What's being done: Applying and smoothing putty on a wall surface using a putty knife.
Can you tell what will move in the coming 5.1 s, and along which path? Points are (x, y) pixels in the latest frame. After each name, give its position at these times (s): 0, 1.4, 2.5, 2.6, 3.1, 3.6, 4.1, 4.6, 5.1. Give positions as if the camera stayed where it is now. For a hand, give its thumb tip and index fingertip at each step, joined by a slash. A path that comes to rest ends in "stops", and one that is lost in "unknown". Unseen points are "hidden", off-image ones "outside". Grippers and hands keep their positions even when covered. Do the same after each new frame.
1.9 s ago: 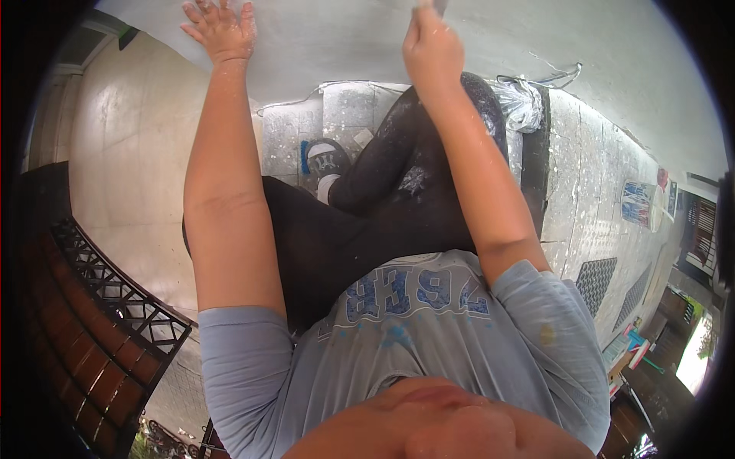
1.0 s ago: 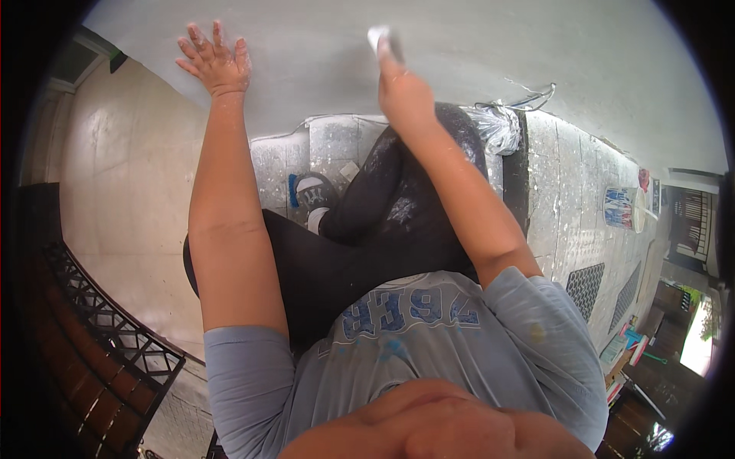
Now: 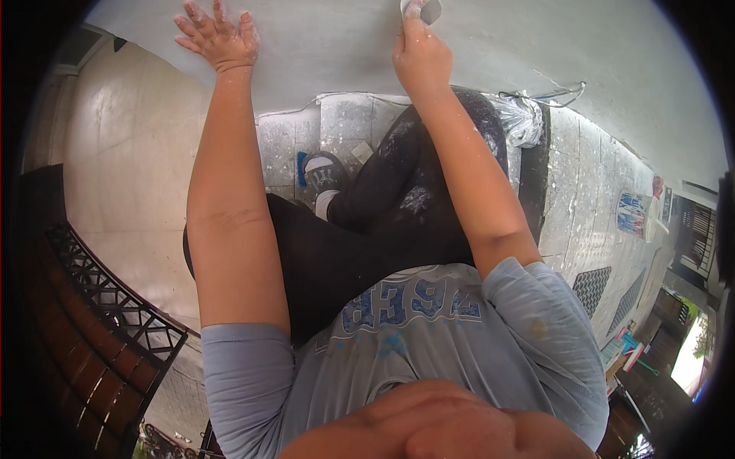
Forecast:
curled gray-white sandpaper sheet: (420, 9) hidden hidden hidden (399, 19) outside outside (432, 63) (384, 146)
right hand: (408, 32)/(414, 9) (435, 15)/outside (401, 11)/outside (395, 26)/outside (390, 40)/(391, 10) (396, 1)/outside outside (424, 11)/(420, 2) (463, 16)/(455, 8)

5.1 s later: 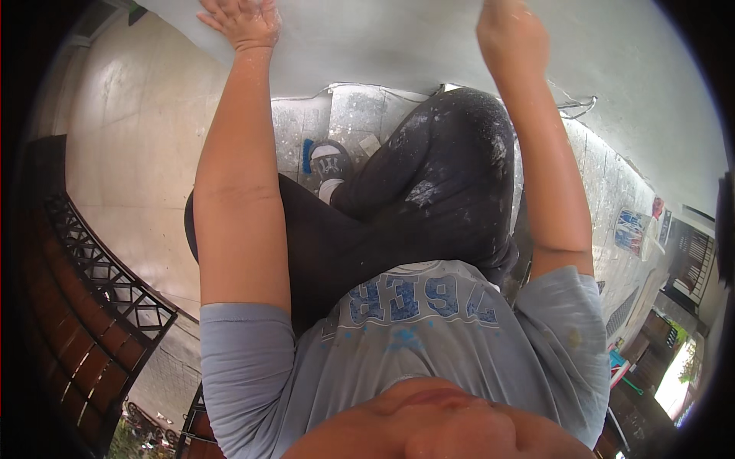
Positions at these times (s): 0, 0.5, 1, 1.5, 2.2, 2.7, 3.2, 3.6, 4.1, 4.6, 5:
curled gray-white sandpaper sheet: (397, 138) (359, 194) (362, 180) (360, 181) (405, 117) (590, 46) (548, 40) (557, 43) (573, 51) (567, 49) (564, 49)
right hand: (486, 21)/(479, 12) (395, 203)/(377, 203) (388, 191)/(374, 186) (389, 193)/(373, 186) (419, 153)/(405, 139) (573, 51)/(592, 37) (522, 54)/(542, 34) (536, 50)/(550, 31) (557, 55)/(570, 42) (552, 56)/(564, 38) (549, 58)/(562, 38)

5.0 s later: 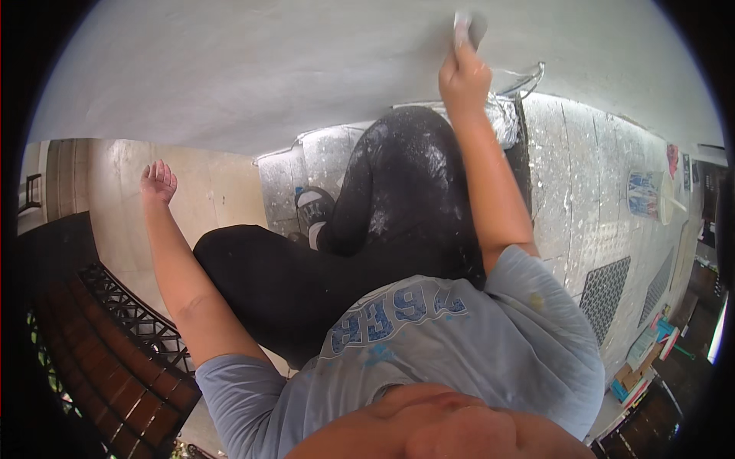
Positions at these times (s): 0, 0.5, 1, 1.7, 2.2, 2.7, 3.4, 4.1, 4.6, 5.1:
curled gray-white sandpaper sheet: (469, 28) (473, 19) (462, 16) (519, 27) (450, 35) (454, 32) (498, 35) (529, 30) (463, 31) (533, 22)
left hand: (149, 167)/(157, 161) (147, 169)/(155, 163) (148, 166)/(155, 160) (150, 170)/(157, 165) (153, 167)/(162, 163) (157, 163)/(166, 158) (157, 160)/(164, 157) (158, 155)/(165, 153) (167, 155)/(171, 155) (182, 158)/(181, 158)
right hand: (458, 45)/(458, 17) (454, 34)/(458, 8) (455, 38)/(450, 13) (493, 48)/(494, 24) (470, 55)/(452, 28) (462, 54)/(449, 30) (480, 64)/(481, 42) (491, 61)/(493, 33) (475, 59)/(475, 21) (474, 44)/(500, 13)

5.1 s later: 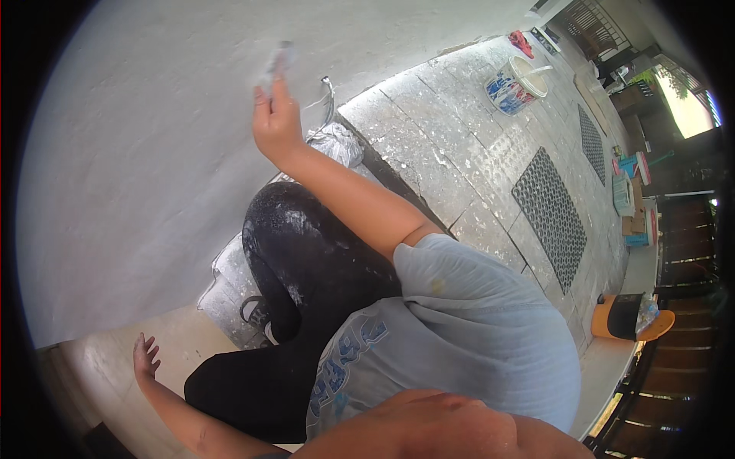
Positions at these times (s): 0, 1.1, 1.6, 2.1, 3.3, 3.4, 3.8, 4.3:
curled gray-white sandpaper sheet: (279, 63) outside outside hidden hidden hidden hidden outside
left hand: (140, 334)/(140, 335) (144, 333)/(147, 334) (146, 329)/(148, 330) (148, 319)/(149, 319) (142, 315)/(144, 313) stops
right hand: (254, 117)/(251, 80) outside outside unknown

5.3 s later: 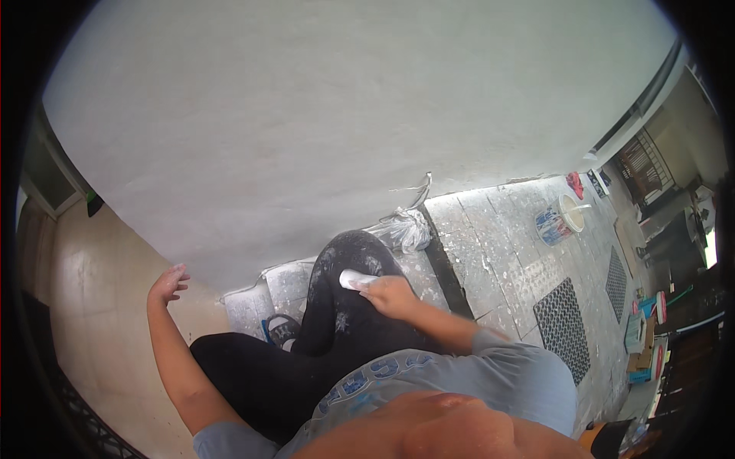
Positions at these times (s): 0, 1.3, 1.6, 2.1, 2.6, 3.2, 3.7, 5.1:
curled gray-white sandpaper sheet: (356, 280) (366, 276) (364, 275) (363, 275) (361, 274) (359, 272) (325, 351) (317, 339)
right hand: (374, 289)/(362, 278) (374, 291)/(378, 292) (374, 291)/(378, 291) (373, 293)/(373, 290) (373, 292)/(373, 287) (368, 291)/(362, 279) (352, 358)/(340, 353) (526, 203)/(528, 198)

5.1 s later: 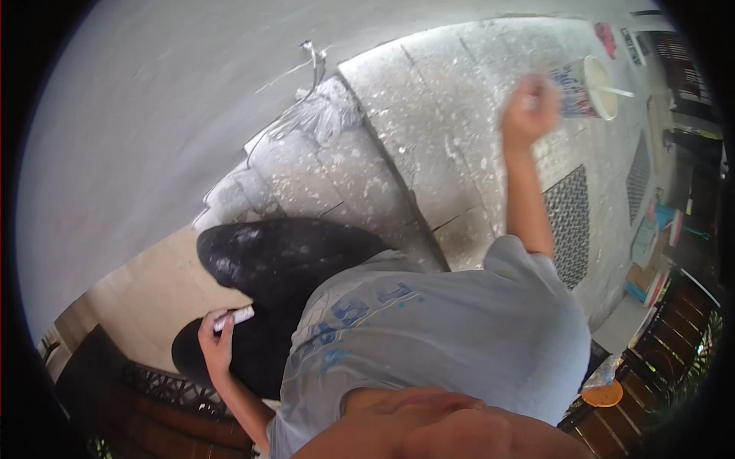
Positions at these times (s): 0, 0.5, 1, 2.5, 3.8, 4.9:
curled gray-white sandpaper sheet: (234, 318) (223, 320) (233, 381) (200, 327) (192, 337) (206, 348)
small off-white sandpaper scrap: hidden hidden (262, 215) (554, 156) hidden hidden
left hand: (229, 315)/(224, 310) (220, 319)/(213, 312) (232, 382)/(223, 377) (194, 329)/(190, 321) (194, 332)/(183, 325) (167, 336)/(171, 311)
right hand: (516, 84)/(519, 77) (256, 209)/(258, 207) (275, 213)/(277, 210) (547, 162)/(568, 157) (339, 269)/(316, 265) (207, 346)/(186, 360)

